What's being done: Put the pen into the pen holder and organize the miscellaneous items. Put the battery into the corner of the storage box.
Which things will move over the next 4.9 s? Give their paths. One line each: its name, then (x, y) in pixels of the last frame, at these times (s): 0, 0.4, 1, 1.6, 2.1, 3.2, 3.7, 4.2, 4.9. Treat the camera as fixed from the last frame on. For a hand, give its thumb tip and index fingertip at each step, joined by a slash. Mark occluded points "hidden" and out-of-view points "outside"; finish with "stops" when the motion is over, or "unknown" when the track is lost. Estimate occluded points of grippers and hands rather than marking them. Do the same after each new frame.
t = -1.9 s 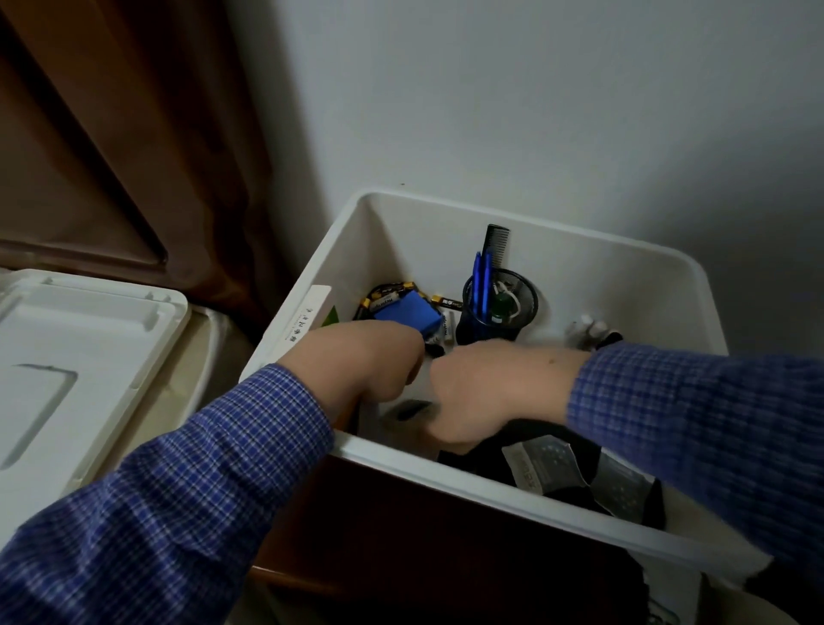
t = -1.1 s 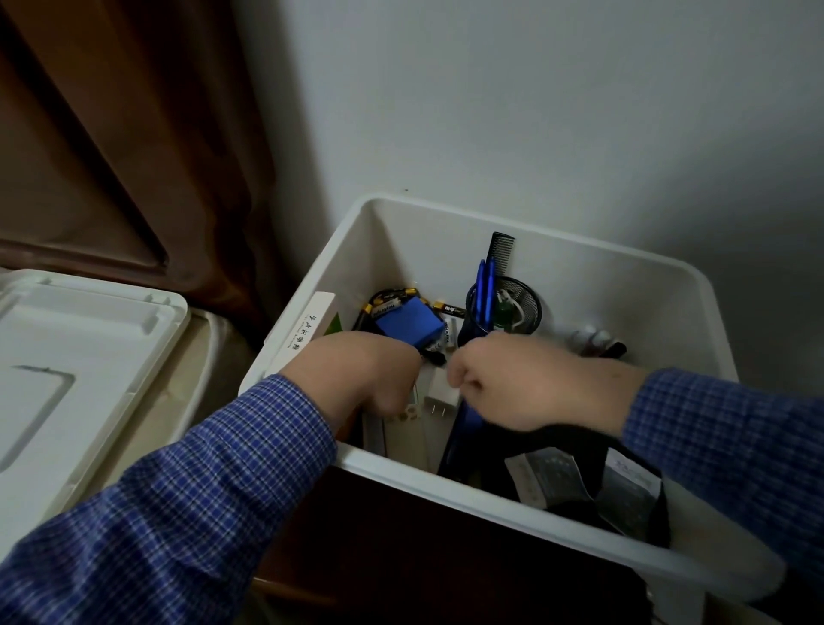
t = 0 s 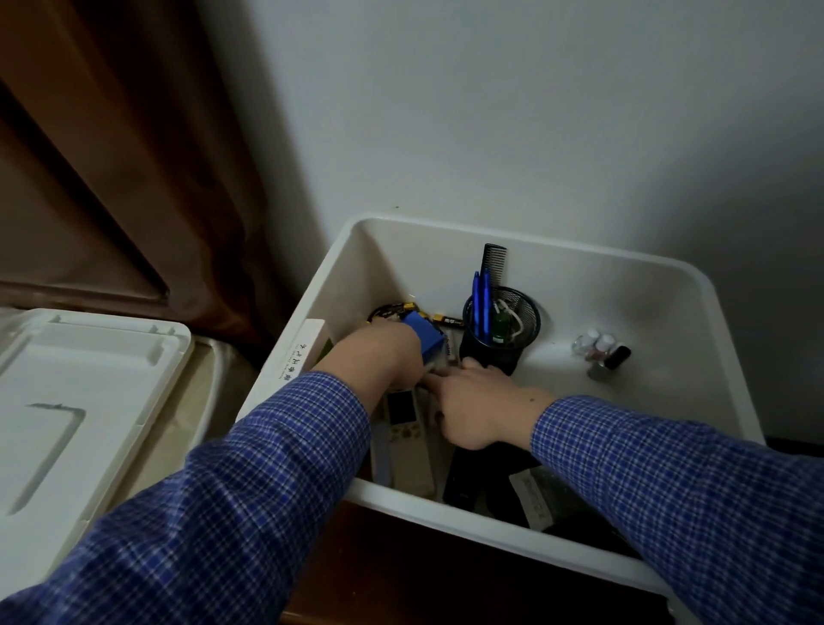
small bunch of gold and white batteries: hidden hidden hidden hidden hidden (516, 308) (508, 308) (492, 336) (556, 332)
blue power pack with black cable: (422, 335) (426, 333) (428, 331) (430, 332) (428, 335) (423, 377) stops
left hand: (402, 364)/(395, 355) (402, 354)/(393, 339) (408, 354)/(387, 340) (421, 348)/(399, 338) (393, 335)/(394, 330) (496, 315)/(505, 287) (503, 312)/(504, 277) (502, 308)/(500, 332) (525, 293)/(523, 286)
right hand: (445, 416)/(414, 383) (438, 421)/(416, 374) (397, 416)/(404, 365) (384, 413)/(403, 382) (433, 400)/(427, 389) (517, 319)/(525, 276) (492, 332)/(520, 315) (490, 340)/(498, 330) (544, 353)/(540, 321)

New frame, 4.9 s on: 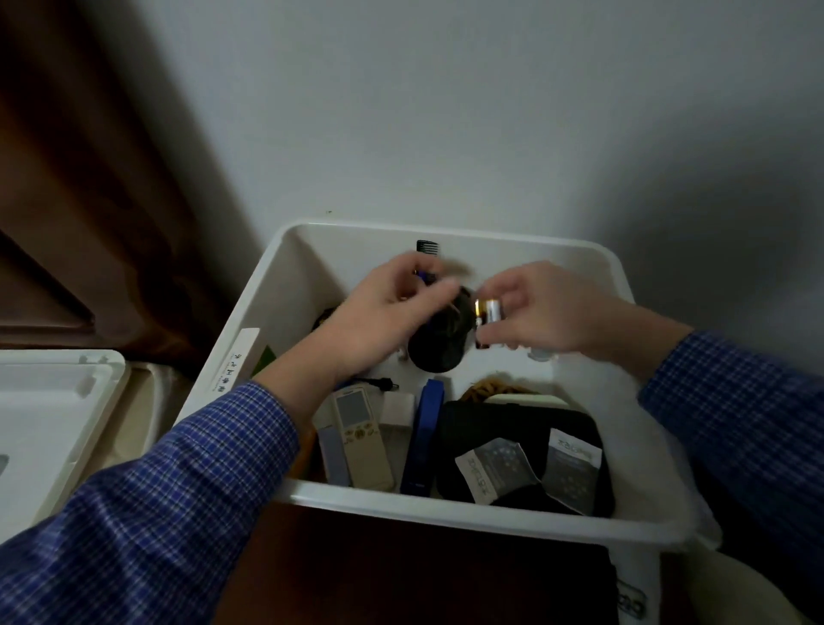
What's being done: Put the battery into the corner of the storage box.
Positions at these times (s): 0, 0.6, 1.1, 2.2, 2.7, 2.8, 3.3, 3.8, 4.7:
black mesh pen holder with pens and comb: (442, 334) (442, 334) (442, 334) (442, 334) (430, 322) (429, 322) (415, 341) (391, 350) (346, 319)
small bunch of gold and white batteries: (487, 318) (482, 323) (484, 322) (482, 319) (467, 324) (470, 323) (469, 336) (466, 342) (456, 340)
left hand: (450, 284)/(451, 278) (405, 288)/(409, 297) (408, 285)/(410, 298) (418, 304)/(415, 300) (414, 332)/(410, 329) (419, 333)/(415, 328) (404, 369)/(390, 367) (363, 339)/(354, 335) (309, 305)/(303, 280)
right hand: (477, 339)/(471, 309) (485, 333)/(483, 329) (487, 332)/(507, 322) (486, 325)/(483, 316) (467, 332)/(465, 320) (469, 331)/(468, 319) (473, 342)/(471, 334) (469, 345)/(468, 338) (451, 345)/(457, 336)

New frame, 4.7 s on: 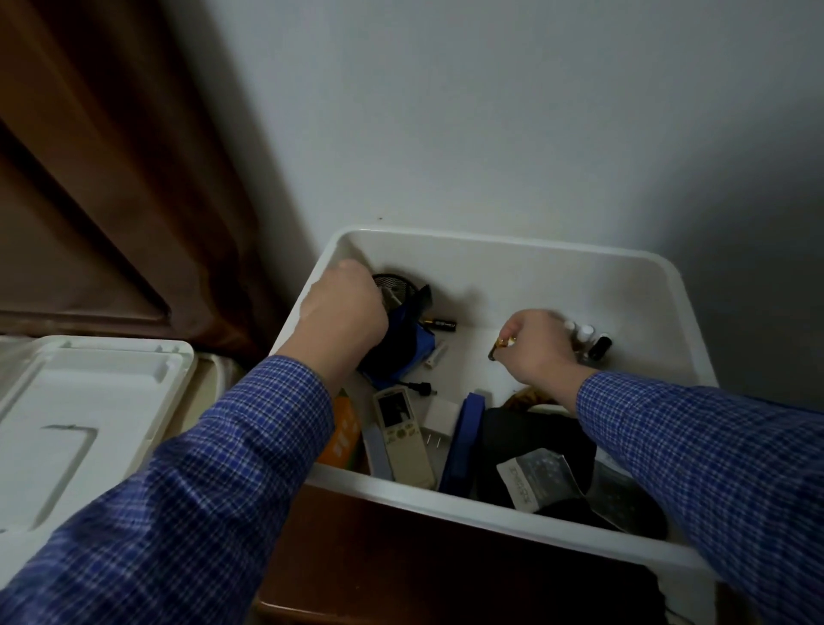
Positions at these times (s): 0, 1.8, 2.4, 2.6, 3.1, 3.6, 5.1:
black mesh pen holder with pens and comb: (397, 322) (400, 321) (400, 334) (408, 325) (426, 346) (415, 426) (417, 440)
small bunch of gold and white batteries: (500, 347) (505, 323) stops
left hand: (359, 307)/(354, 283) (360, 306)/(363, 286) (362, 310)/(365, 295) (371, 300)/(382, 276) (386, 306)/(400, 279) (389, 387)/(391, 392) (382, 330)/(387, 326)
right hand: (494, 352)/(501, 343) (485, 329)/(503, 328) (495, 348)/(497, 339) (470, 335)/(467, 324) (451, 330)/(450, 318) (443, 408)/(437, 413) (447, 361)/(452, 360)

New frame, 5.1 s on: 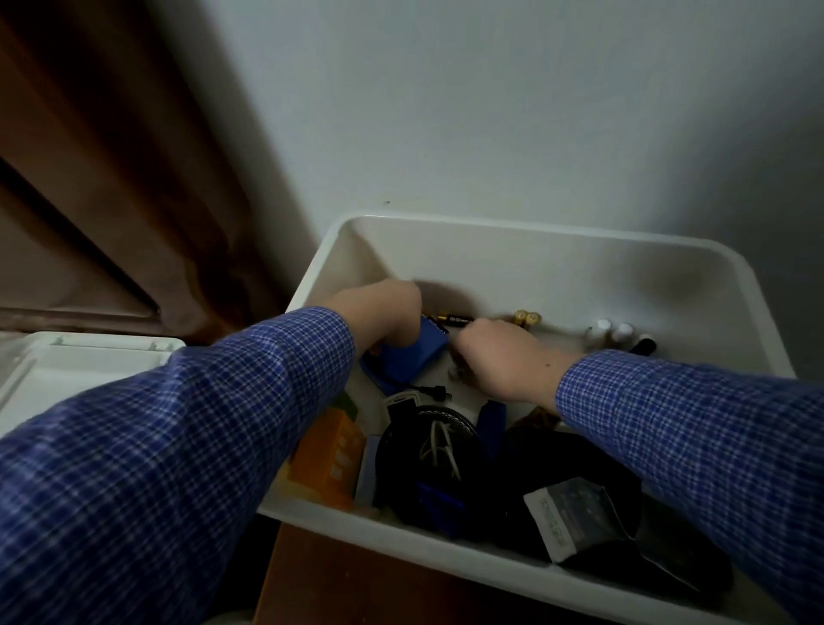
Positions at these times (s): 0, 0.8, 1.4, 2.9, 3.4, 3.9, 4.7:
bunch of white and gold batteries: hidden hidden hidden (514, 294) (518, 311) (523, 323) (542, 328)
left hand: (390, 328)/(396, 325) (393, 315)/(398, 316) (395, 316)/(399, 318) (500, 299)/(518, 291) (502, 303)/(520, 338) (506, 279)/(518, 351) (495, 330)/(497, 340)
right hand: (462, 362)/(468, 363) (462, 352)/(458, 334) (467, 356)/(468, 357) (499, 297)/(500, 291) (487, 329)/(500, 299) (487, 336)/(500, 324) (540, 337)/(547, 339)

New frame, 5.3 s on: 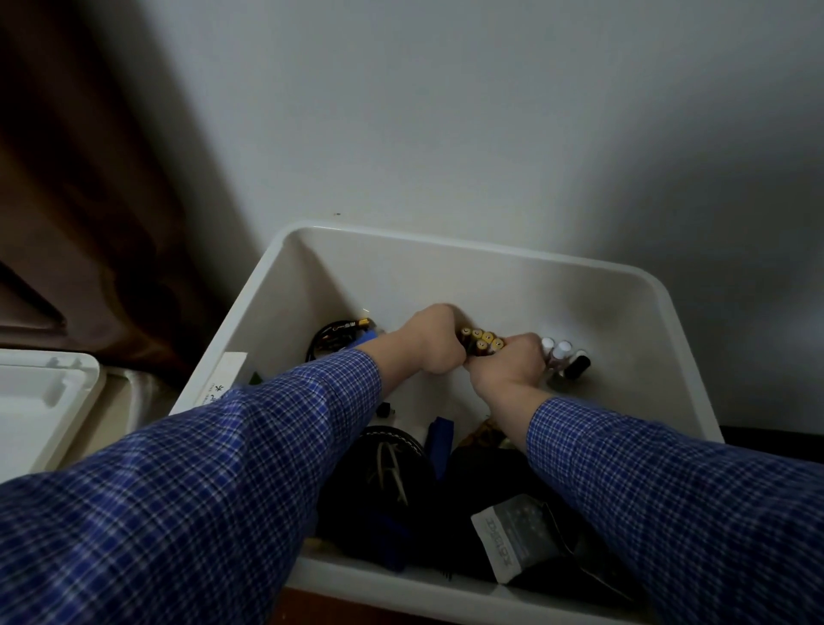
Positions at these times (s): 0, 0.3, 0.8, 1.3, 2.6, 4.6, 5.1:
bunch of black and gold batteries: (350, 326) (350, 326) (350, 326) (350, 326) (350, 326) (362, 324) (380, 327)
left hand: (455, 349)/(459, 344) (452, 359)/(463, 359) (467, 356)/(472, 360) (463, 359)/(471, 362) (344, 313)/(345, 317) (323, 354)/(321, 347) (323, 360)/(317, 362)
right hand: (465, 352)/(499, 346) (470, 356)/(504, 344) (479, 360)/(484, 348) (480, 358)/(486, 354) (414, 349)/(405, 330) (371, 336)/(374, 328) (379, 326)/(398, 348)

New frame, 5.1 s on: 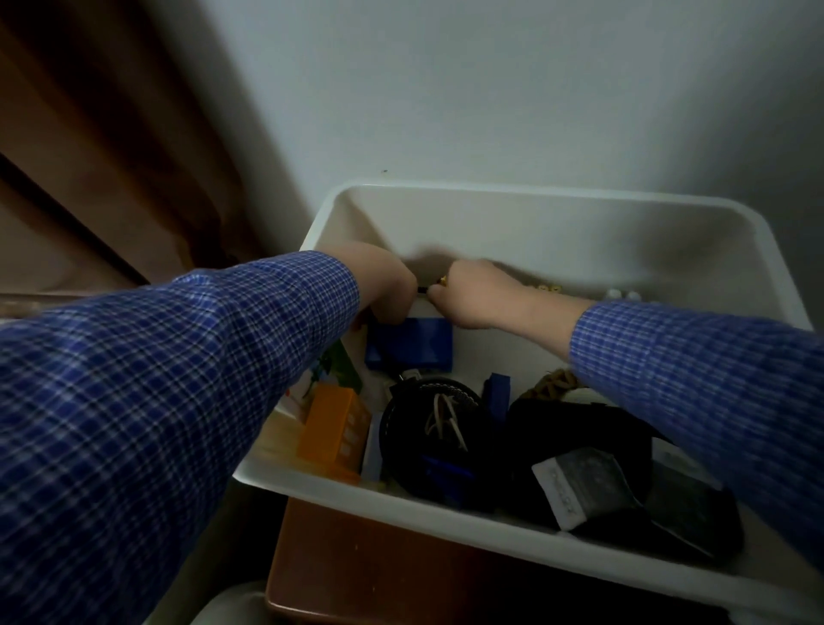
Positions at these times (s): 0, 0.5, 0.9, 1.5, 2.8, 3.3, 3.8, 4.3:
bunch of black and gold batteries: (433, 286) (486, 305) (490, 297) (490, 275) (511, 229) (485, 255) (486, 255) (478, 261)
left hand: (379, 321)/(373, 323) (391, 305)/(384, 300) (413, 304)/(403, 295) (420, 297)/(413, 297) (456, 245)/(472, 239) (469, 251)/(484, 250) (475, 273)/(492, 284) (474, 271)/(492, 278)
right hand: (432, 284)/(452, 306) (478, 293)/(486, 314) (480, 284)/(487, 307) (476, 295)/(465, 295) (499, 228)/(485, 219) (474, 258)/(489, 288) (487, 253)/(476, 256) (494, 218)/(475, 255)

